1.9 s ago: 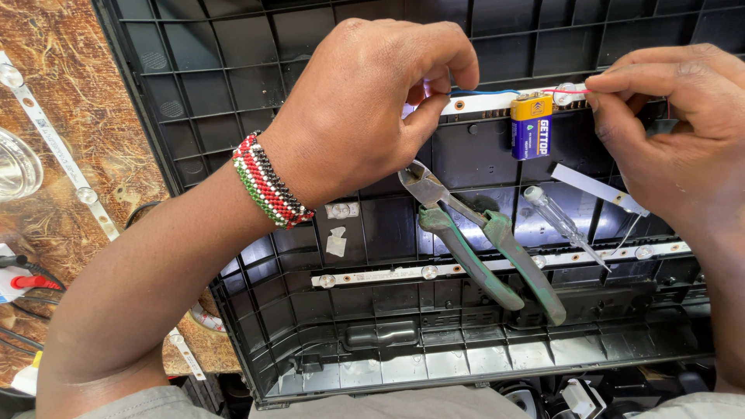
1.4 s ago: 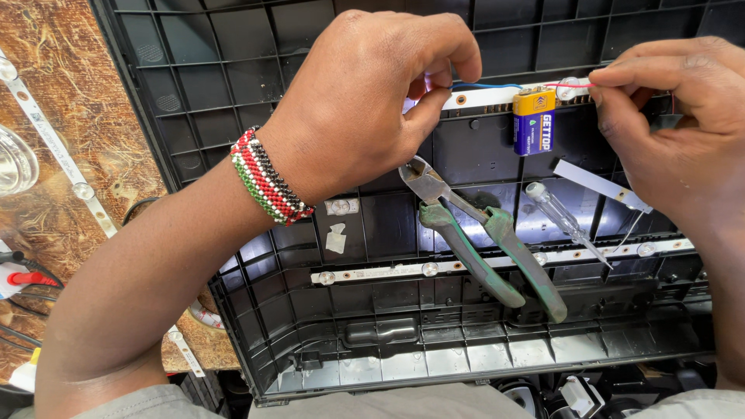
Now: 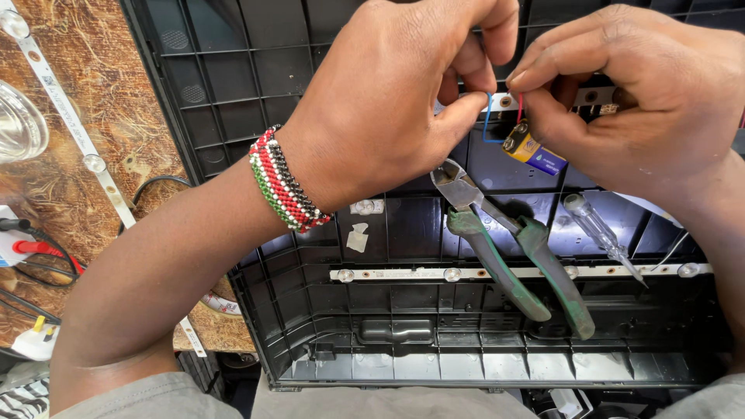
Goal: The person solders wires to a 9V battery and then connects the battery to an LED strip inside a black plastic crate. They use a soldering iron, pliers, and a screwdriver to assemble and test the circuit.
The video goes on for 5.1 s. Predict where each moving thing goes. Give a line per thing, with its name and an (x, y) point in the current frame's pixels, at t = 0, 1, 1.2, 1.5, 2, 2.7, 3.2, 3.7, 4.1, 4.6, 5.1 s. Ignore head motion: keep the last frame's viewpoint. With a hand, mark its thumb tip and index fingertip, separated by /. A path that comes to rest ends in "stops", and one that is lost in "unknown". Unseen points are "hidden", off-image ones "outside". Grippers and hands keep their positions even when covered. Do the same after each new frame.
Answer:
9V battery with red and blue wires: (536, 150) (531, 147) (529, 149) (524, 151) (522, 152) (518, 156) (516, 156) (512, 159) (474, 153) (464, 132) (463, 135)
left hand: (469, 99)/(490, 63) (473, 100)/(491, 50) (475, 100)/(489, 51) (471, 102)/(488, 53) (471, 101)/(488, 57) (433, 106)/(460, 79) (426, 111)/(459, 80) (400, 113)/(432, 89) (353, 102)/(377, 89) (337, 100)/(351, 103) (336, 110)/(352, 99)
right hand: (505, 73)/(521, 93) (503, 72)/(505, 81) (500, 75)/(506, 80) (500, 82)/(499, 83) (502, 78)/(498, 85) (496, 84)/(500, 85) (500, 79)/(503, 79) (499, 80)/(500, 80) (514, 77)/(509, 75) (512, 82)/(519, 93) (509, 87)/(517, 97)

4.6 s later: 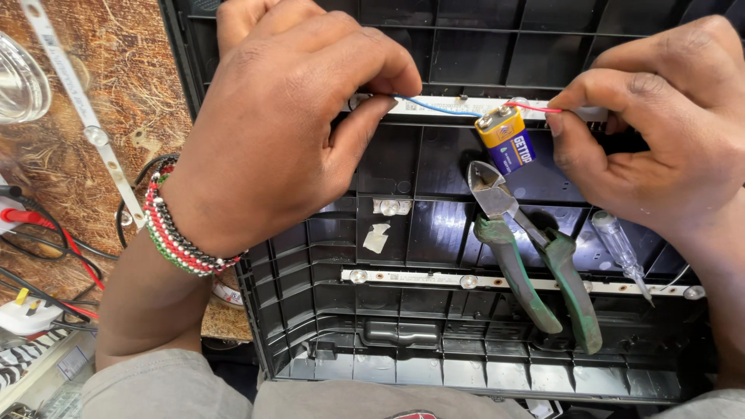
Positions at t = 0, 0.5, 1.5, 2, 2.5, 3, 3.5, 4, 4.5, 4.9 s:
9V battery with red and blue wires: (506, 140) (505, 142) (497, 144) (497, 145) (502, 145) (502, 144) (500, 145) (498, 144) (497, 143) (468, 167)
left hand: (383, 93)/(400, 98) (380, 104)/(402, 95) (345, 113)/(380, 94) (349, 109)/(382, 94) (353, 108)/(388, 95) (364, 105)/(390, 91) (361, 103)/(386, 89) (364, 92)/(404, 73) (395, 102)/(413, 104) (490, 144)/(472, 129)
right hand: (556, 93)/(561, 104) (551, 97)/(558, 108) (550, 115)/(553, 104) (555, 114)/(553, 103) (552, 92)/(561, 100) (553, 92)/(559, 101) (553, 91)/(555, 101) (559, 96)/(564, 99) (560, 107)/(569, 98) (573, 133)/(610, 64)

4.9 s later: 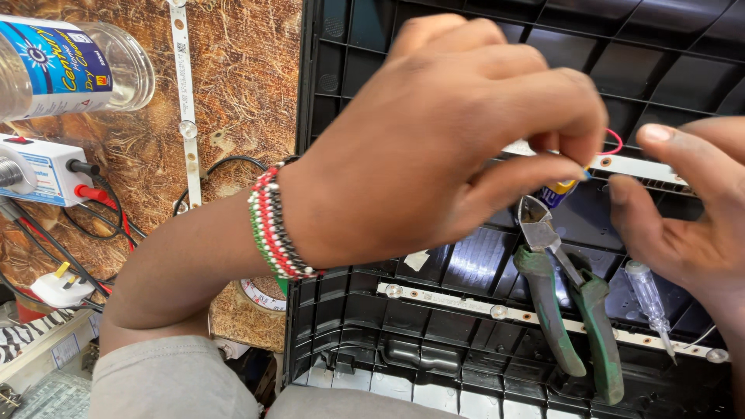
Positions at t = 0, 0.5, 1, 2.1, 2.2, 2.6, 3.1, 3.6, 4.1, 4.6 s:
9V battery with red and blue wires: (559, 191) (581, 191) (596, 191) (574, 176) (571, 161) (537, 173) (539, 173) (516, 171) (508, 179) (507, 179)
left hand: (578, 175)/(570, 160) (740, 162)/(721, 122) (669, 128)/outside (509, 140)/(533, 137) (484, 116)/(490, 127) (476, 102)/(452, 143) (477, 142)/(445, 162) (464, 138)/(457, 138) (452, 139)/(461, 139) (444, 128)/(462, 137)
right hand: (618, 183)/(657, 128) (661, 212)/(684, 140) (693, 239)/(693, 214) (659, 168)/(646, 117) (633, 145)/(645, 132) (630, 151)/(628, 145) (616, 144)/(620, 149) (620, 139)/(622, 151) (612, 140)/(612, 151) (611, 138)/(612, 147)

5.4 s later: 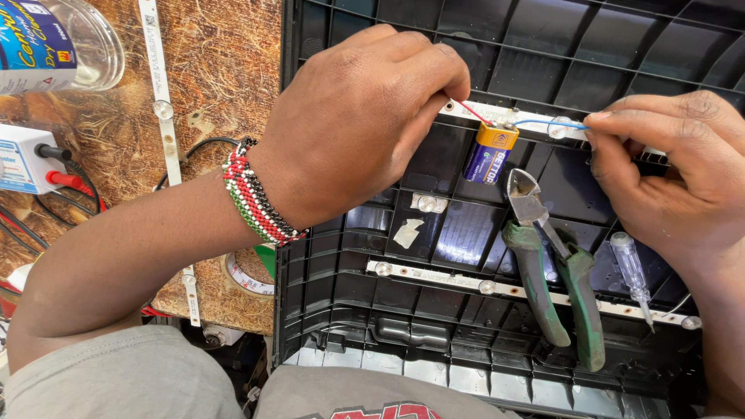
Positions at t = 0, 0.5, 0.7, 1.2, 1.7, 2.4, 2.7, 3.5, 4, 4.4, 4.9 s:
9V battery with red and blue wires: (490, 154) (491, 154) (491, 154) (492, 154) (491, 154) (492, 154) (493, 154) (495, 166) (500, 237) (520, 280) (542, 256)
left hand: (441, 91)/(450, 102) (440, 93)/(450, 98) (440, 94)/(450, 98) (438, 93)/(449, 98) (438, 95)/(448, 99) (438, 93)/(449, 98) (442, 92)/(451, 99) (480, 124)/(480, 124) (522, 214)/(509, 205) (474, 207)/(533, 85) (489, 242)/(489, 201)
right hand: (597, 104)/(595, 119) (595, 107)/(599, 119) (596, 104)/(597, 119) (609, 101)/(603, 112) (609, 101)/(600, 112) (611, 101)/(601, 114) (612, 99)/(601, 113) (610, 119)/(612, 127) (509, 246)/(520, 194) (561, 294)/(545, 273) (588, 191)/(608, 173)

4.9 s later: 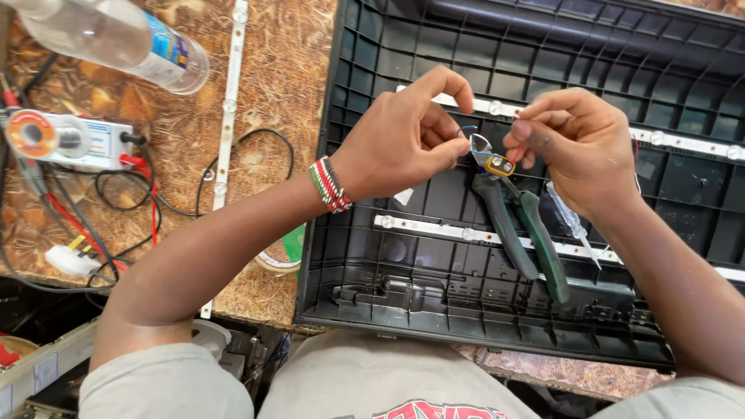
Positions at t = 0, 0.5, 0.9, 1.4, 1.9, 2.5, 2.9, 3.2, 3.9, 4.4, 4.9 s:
9V battery with red and blue wires: (499, 166) (477, 145) (473, 140) (470, 127) stops
left hand: (466, 149)/(462, 116) (425, 120)/(426, 121) (408, 100)/(397, 121) (410, 89)/(418, 93) (412, 92)/(427, 89) stops
right hand: (516, 128)/(525, 118) (511, 123)/(512, 117) (516, 101)/(515, 104) (512, 104)/(512, 106) (510, 101)/(510, 104) (505, 104)/(508, 101) (504, 104)/(508, 102) (503, 107)/(510, 102) (503, 108)/(508, 105) stops

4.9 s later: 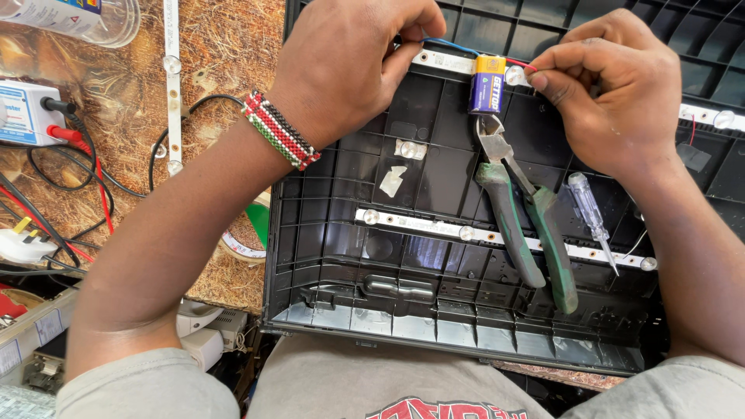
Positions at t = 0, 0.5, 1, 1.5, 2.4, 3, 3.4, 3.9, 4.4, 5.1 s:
9V battery with red and blue wires: (488, 85) (477, 101) (482, 106) (482, 105) (420, 136) stops
clear-handled tester screwdriver: (592, 220) (592, 220) (592, 220) (592, 220) (592, 220) (552, 104) (477, 104) (485, 104) (497, 93) (509, 99)
left hand: (416, 42)/(428, 38) (401, 57)/(411, 55) (401, 55)/(410, 57) (403, 55)/(413, 54) (346, 186)/(366, 169) (304, 70)/(304, 16) (299, 73)/(313, 42) (301, 74)/(319, 53) (301, 74)/(314, 48) (302, 75)/(318, 57)
right hand: (531, 69)/(535, 65) (520, 74)/(524, 76) (523, 72)/(527, 71) (521, 77)/(526, 76) (581, 213)/(617, 190) (508, 105)/(506, 75) (430, 101)/(440, 82) (435, 101)/(443, 87) (440, 85)/(447, 73) (447, 82)/(452, 71)

